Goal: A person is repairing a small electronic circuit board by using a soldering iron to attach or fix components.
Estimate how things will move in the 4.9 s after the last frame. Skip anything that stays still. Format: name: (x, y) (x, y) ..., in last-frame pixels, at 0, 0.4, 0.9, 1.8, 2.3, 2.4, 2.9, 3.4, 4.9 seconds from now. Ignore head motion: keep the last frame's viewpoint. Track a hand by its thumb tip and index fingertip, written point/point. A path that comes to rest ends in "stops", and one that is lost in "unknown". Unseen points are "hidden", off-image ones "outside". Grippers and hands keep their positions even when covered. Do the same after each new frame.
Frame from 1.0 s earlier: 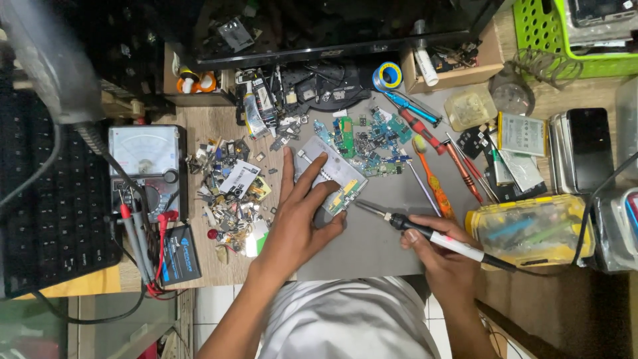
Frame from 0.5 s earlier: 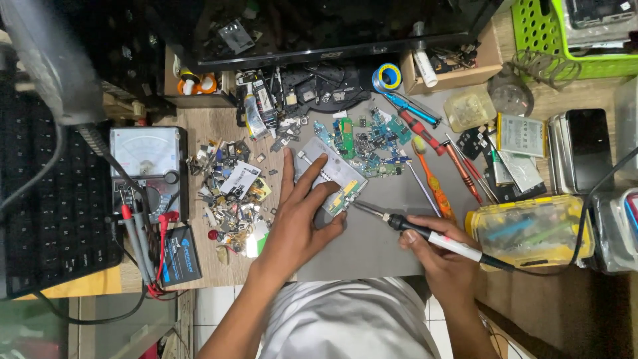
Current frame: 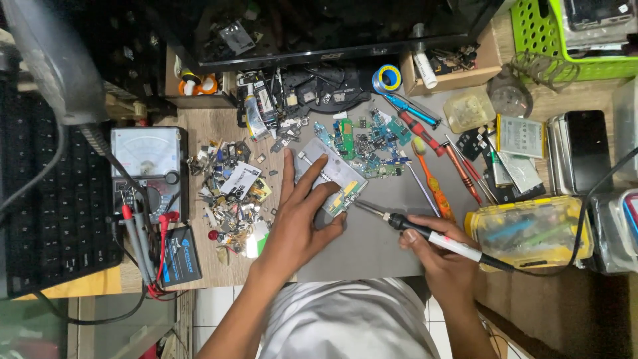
soldering iron with white and black handle: (434, 236) (433, 237) (433, 236) (435, 237) (434, 238) (435, 237) (436, 237) (438, 237) (624, 91)
right hand: (408, 231)/(411, 219) (409, 232)/(413, 219) (407, 232)/(411, 219) (410, 231)/(414, 217) (408, 233)/(411, 219) (410, 232)/(413, 217) (413, 229)/(417, 215) (414, 228)/(418, 215) (600, 69)/(620, 76)

